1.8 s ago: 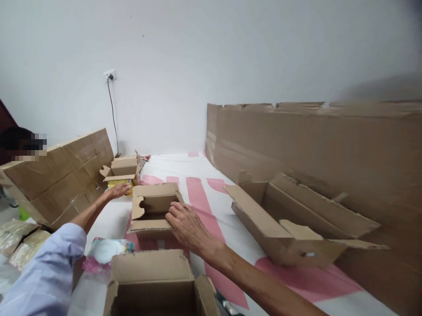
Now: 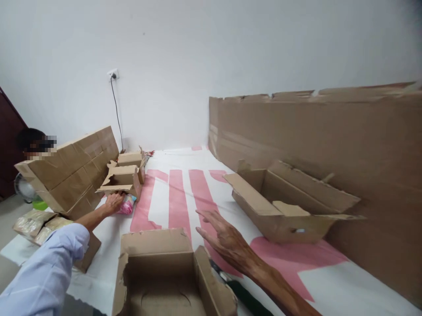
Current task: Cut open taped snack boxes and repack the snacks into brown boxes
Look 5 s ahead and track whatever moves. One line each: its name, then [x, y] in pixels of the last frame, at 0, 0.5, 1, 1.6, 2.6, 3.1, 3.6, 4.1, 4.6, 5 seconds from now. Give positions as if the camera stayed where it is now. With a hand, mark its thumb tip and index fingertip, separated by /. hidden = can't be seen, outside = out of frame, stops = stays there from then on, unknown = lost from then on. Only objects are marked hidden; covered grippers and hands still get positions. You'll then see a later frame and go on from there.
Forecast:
open brown cardboard box with torn flaps: [165, 276] [165, 276] [164, 271] [153, 238] [118, 215] [106, 207] stops
pink and white snack packet: [125, 205] [126, 195] [128, 193] [117, 197] hidden hidden hidden hidden hidden hidden
taped brown cardboard box: [74, 241] [74, 241] [74, 241] [74, 241] [74, 241] [43, 267] [54, 299] outside outside outside
green utility knife: [243, 293] [243, 293] [243, 293] [243, 293] [243, 293] [241, 295] [239, 297] [192, 281] [189, 273] [175, 267]
left hand: [120, 206]/[125, 197] [125, 195]/[125, 188] [125, 195]/[129, 186] [145, 258]/[152, 251] unknown
right hand: [200, 225]/[194, 213] [201, 264]/[194, 243] [193, 247]/[189, 250] [175, 214]/[175, 218] unknown

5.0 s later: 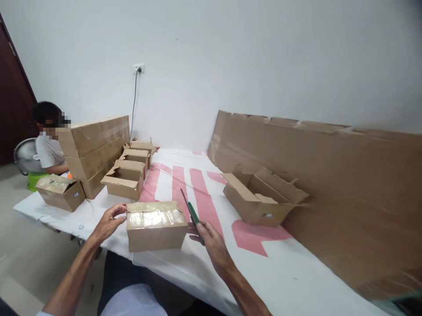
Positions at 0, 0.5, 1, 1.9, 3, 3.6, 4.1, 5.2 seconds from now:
taped brown cardboard box: [156, 226] [156, 226] [156, 227] [157, 225] [164, 224] [164, 223] [165, 219] [170, 238]
green utility knife: [193, 215] [194, 214] [146, 204] [163, 204] [232, 224] [242, 250] stops
left hand: [128, 217]/[128, 213] [136, 215]/[137, 209] [136, 223]/[141, 206] [135, 221]/[141, 207] [139, 219]/[144, 203] [136, 236]/[141, 197] [150, 227]/[147, 216] [133, 232]/[141, 209]
right hand: [195, 220]/[191, 222] [196, 219]/[192, 220] [157, 198]/[163, 209] [166, 198]/[174, 206] [237, 228]/[234, 229] [198, 220]/[197, 213] [180, 216]/[176, 218] [193, 230]/[190, 233]

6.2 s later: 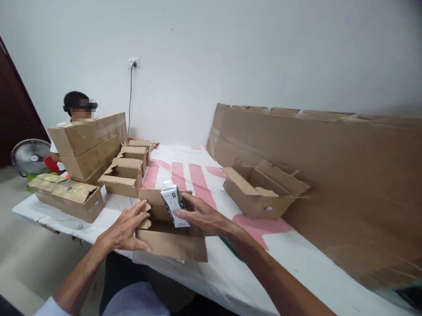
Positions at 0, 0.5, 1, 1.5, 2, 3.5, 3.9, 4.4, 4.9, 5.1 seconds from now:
green and white drink carton: [175, 205] [169, 203] [159, 199] [157, 191] [157, 190] [159, 178] [160, 176] [166, 177] [184, 178] [163, 187]
left hand: [149, 254]/[151, 215] [151, 231]/[150, 196] [159, 222]/[152, 185] [158, 212]/[150, 180] [159, 212]/[152, 180] [159, 198]/[152, 169] [160, 197]/[152, 167] [166, 208]/[159, 175] [161, 235]/[163, 224] [154, 191]/[142, 170]
right hand: [174, 212]/[170, 205] [161, 205]/[156, 199] [156, 210]/[150, 190] [155, 202]/[149, 181] [156, 201]/[150, 180] [162, 189]/[157, 166] [162, 187]/[157, 165] [168, 183]/[165, 166] [185, 187]/[179, 170] [168, 198]/[158, 180]

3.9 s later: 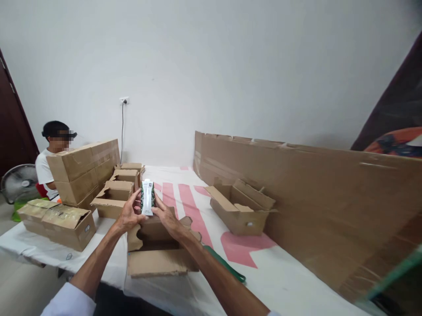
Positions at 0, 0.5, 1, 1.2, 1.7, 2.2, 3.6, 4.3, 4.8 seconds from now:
taped brown cardboard box: [159, 245] [159, 245] [159, 245] [159, 245] [159, 245] [159, 245] [159, 245] [171, 228] [153, 228]
green and white drink carton: [148, 197] [153, 198] [168, 200] [149, 209] [121, 210] [120, 219] [128, 199] [126, 196] [126, 196]
left hand: [150, 218]/[143, 189] [155, 228]/[149, 196] [151, 257]/[154, 246] [143, 212]/[134, 192] [120, 218]/[122, 208] [115, 224]/[120, 214] [126, 203]/[129, 197] [148, 212]/[147, 211] [131, 237]/[133, 241]
right hand: [151, 208]/[147, 187] [155, 204]/[154, 189] [170, 207]/[165, 192] [157, 218]/[147, 202] [158, 213]/[151, 201] [197, 220]/[193, 218] unknown

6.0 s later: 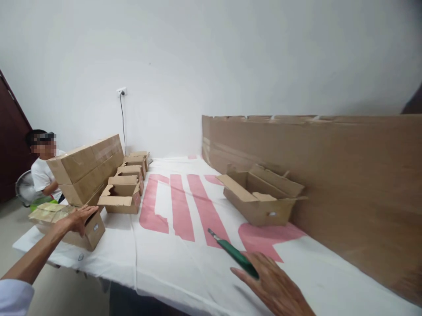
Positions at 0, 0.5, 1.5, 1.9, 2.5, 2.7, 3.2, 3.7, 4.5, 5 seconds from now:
taped brown cardboard box: [80, 226] [120, 238] [147, 244] [156, 249] [157, 250] [156, 251] [159, 251] [159, 252] [157, 246] [157, 246]
green utility knife: [236, 255] [229, 248] [184, 237] [186, 220] [154, 219] [154, 218] [150, 221] [161, 225] [187, 220] [232, 230]
left hand: [81, 238]/[98, 211] [138, 241]/[143, 217] [116, 230]/[125, 226] [125, 240]/[133, 231] [133, 245]/[136, 223] [133, 245]/[137, 224] [137, 242]/[140, 228] [137, 246]/[142, 230] [135, 242]/[140, 231] [136, 242]/[140, 229]
right hand: [233, 265]/[237, 257] [235, 261]/[235, 256] [186, 245]/[183, 254] [189, 224]/[190, 237] [151, 214]/[157, 224] [150, 215]/[157, 224] [142, 219]/[152, 226] [154, 222]/[166, 227] [176, 223]/[191, 226] [229, 235]/[230, 239]

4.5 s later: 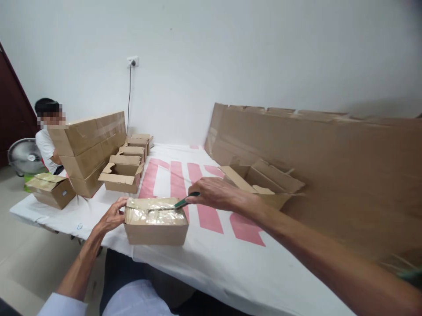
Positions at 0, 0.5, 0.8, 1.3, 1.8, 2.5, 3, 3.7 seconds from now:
green utility knife: [185, 201] [225, 213] [213, 234] [183, 201] [211, 206] hidden hidden hidden
white and brown snack packet: hidden hidden hidden hidden hidden [155, 221] [155, 221] [153, 230]
left hand: [135, 216]/[141, 207] [137, 216]/[141, 205] [136, 219]/[141, 203] [137, 224]/[138, 195] [138, 223]/[137, 196] [137, 233]/[144, 206] [137, 237]/[132, 214] [134, 248]/[132, 226]
right hand: [179, 202]/[193, 205] [227, 216]/[225, 220] [218, 243]/[219, 242] [196, 203]/[195, 214] [213, 212]/[212, 215] [161, 218]/[163, 222] [193, 217]/[191, 221] [171, 235]/[170, 231]

